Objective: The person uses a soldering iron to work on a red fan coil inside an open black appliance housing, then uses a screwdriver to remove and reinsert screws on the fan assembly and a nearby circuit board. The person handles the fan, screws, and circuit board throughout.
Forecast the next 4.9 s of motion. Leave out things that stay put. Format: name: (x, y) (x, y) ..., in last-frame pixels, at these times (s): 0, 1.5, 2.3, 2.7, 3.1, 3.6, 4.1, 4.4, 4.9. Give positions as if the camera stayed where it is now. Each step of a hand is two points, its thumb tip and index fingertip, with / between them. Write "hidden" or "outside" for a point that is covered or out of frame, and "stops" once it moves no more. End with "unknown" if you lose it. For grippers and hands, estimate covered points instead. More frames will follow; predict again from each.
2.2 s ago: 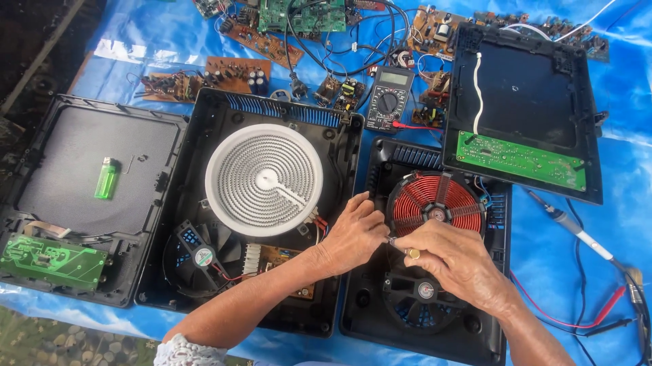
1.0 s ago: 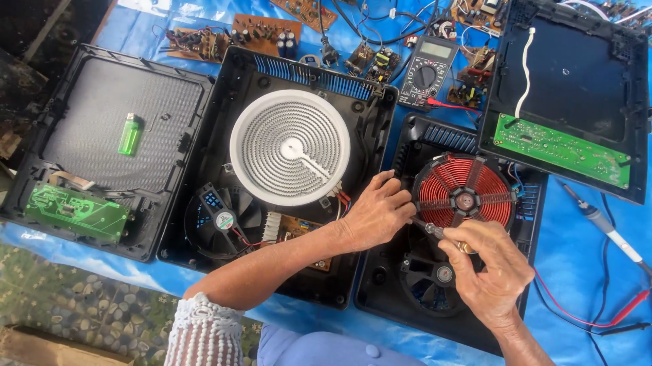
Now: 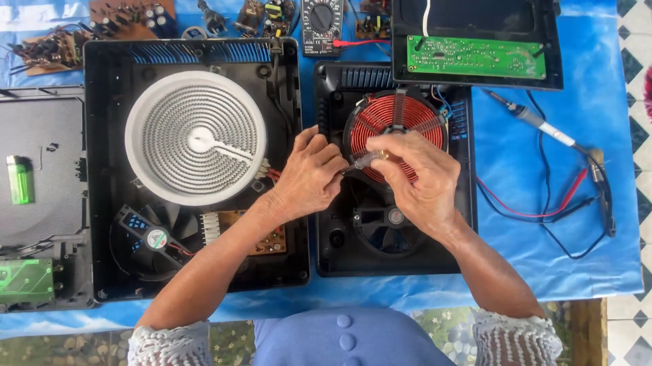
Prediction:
clear-handled screwdriver with brass cap: (365, 161) (338, 177) (352, 163) (353, 174) stops
right hand: (368, 156)/(365, 142) (339, 182)/(336, 173) (358, 163)/(346, 152) (348, 181)/(356, 161) (353, 174)/(355, 158) (344, 177)/(355, 152) (354, 175)/(353, 161) (358, 174)/(350, 165) (348, 180)/(362, 162)

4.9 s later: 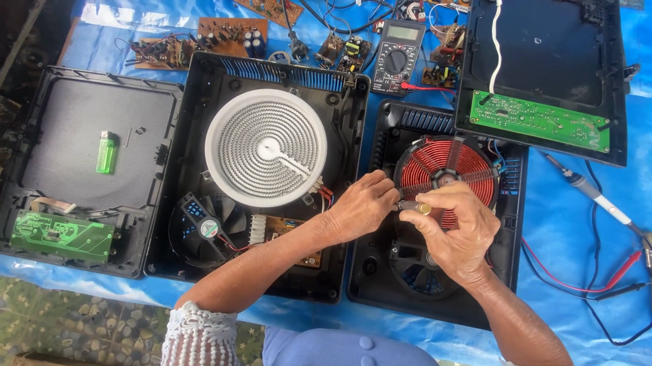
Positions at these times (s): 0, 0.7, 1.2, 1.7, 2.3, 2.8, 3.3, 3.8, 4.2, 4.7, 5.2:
left hand: (397, 197)/(391, 196) (397, 187)/(395, 190) (407, 184)/(394, 192) (408, 195)/(397, 197) (402, 196)/(388, 197) (402, 198)/(393, 195) (403, 191)/(392, 197) (401, 202)/(389, 202) (403, 199)/(393, 197) (400, 184)/(392, 187) (401, 190)/(390, 193)
right hand: (402, 213)/(420, 199) (403, 210)/(402, 192) (415, 203)/(413, 193) (409, 204)/(423, 195) (403, 208)/(396, 197) (403, 212)/(403, 201) (394, 216)/(402, 197) (400, 215)/(402, 200) (410, 204)/(409, 199) (407, 211)/(410, 202) (398, 217)/(407, 206)

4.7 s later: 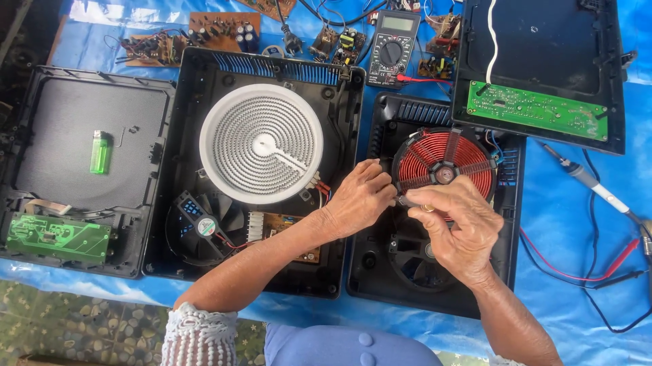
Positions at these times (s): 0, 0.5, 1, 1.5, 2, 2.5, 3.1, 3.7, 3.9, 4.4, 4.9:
clear-handled screwdriver with brass cap: (410, 202) (407, 204) (394, 205) (413, 201) (417, 201) (404, 202) (422, 206) (419, 202) stops
left hand: (398, 177)/(390, 181) (399, 184)/(388, 187) (391, 193)/(387, 196) (391, 194)/(388, 196) (393, 197)/(389, 195) (391, 197)/(387, 197) (397, 197)/(388, 200) (393, 187)/(392, 193) (395, 187)/(393, 192) (394, 194)/(388, 198) (396, 195)/(386, 199)
right hand: (405, 205)/(409, 196) (397, 211)/(405, 200) (405, 219)/(397, 209) (408, 204)/(433, 189) (413, 209)/(440, 190) (417, 211)/(411, 196) (410, 203)/(438, 196) (411, 207)/(421, 191) (411, 203)/(425, 188) (420, 198)/(425, 182) (413, 201)/(436, 189)

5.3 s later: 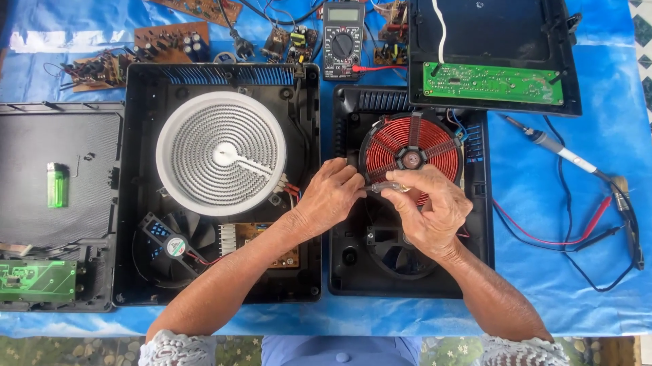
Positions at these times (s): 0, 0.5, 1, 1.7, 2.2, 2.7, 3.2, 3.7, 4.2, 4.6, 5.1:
clear-handled screwdriver with brass cap: (383, 187) (382, 188) (375, 194) (383, 196) (388, 187) (392, 182) (388, 185) (365, 203) (389, 179) (436, 152) (486, 124)
right hand: (381, 188)/(392, 176) (382, 187)/(385, 173) (380, 193)/(374, 179) (379, 199)/(394, 186) (385, 189)/(406, 176) (391, 177)/(399, 165) (388, 186)/(394, 173) (356, 216)/(349, 210) (393, 174)/(395, 162) (461, 147)/(465, 137) (517, 124)/(519, 117)

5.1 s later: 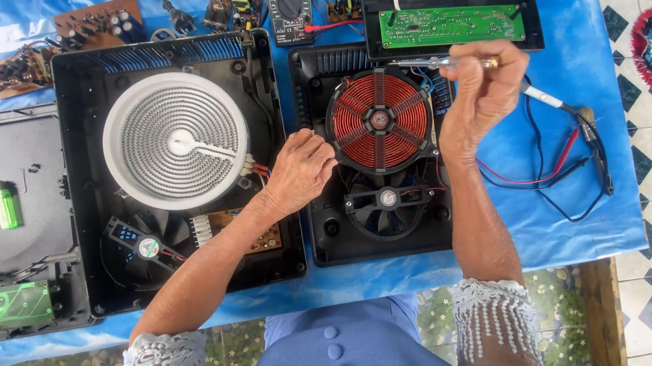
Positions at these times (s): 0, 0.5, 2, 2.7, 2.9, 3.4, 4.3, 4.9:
clear-handled screwdriver with brass cap: (443, 63) (425, 63) hidden hidden hidden hidden (472, 19) (425, 39)
black cooker lid with green circuit board and white ribbon cable: (450, 5) (450, 5) outside outside outside outside outside outside
left hand: (328, 155)/(328, 158) (328, 157)/(328, 156) (362, 24)/(361, 9) outside outside (353, 3)/outside (405, 53)/(420, 37) (367, 65)/(397, 49)
right hand: (474, 58)/(476, 50) (431, 58)/(440, 54) outside/(537, 29) outside/(530, 2) outside outside/(532, 10) (462, 9)/(474, 1) (428, 18)/(431, 24)

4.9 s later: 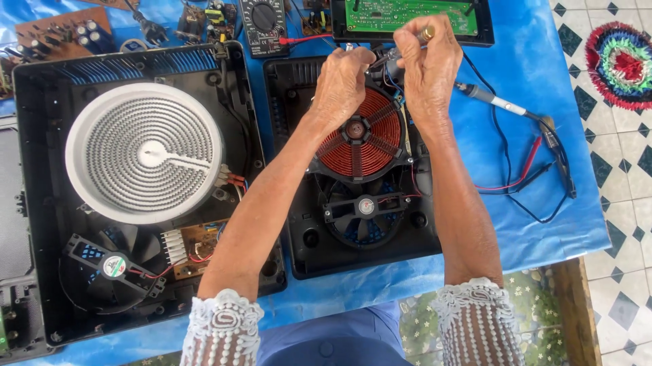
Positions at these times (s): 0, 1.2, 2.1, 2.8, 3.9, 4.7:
clear-handled screwdriver with brass cap: (397, 52) (379, 45) (386, 48) (383, 46) (391, 39) (389, 38)
left hand: (344, 76)/(371, 61) (363, 68)/(368, 71) (377, 60)/(362, 68) (373, 63)/(363, 65) (390, 48)/(365, 59) (378, 49)/(367, 63)
right hand: (399, 32)/(402, 37) (371, 31)/(382, 35) outside/(404, 21) outside/(395, 18) outside/(397, 1) outside/(389, 3)

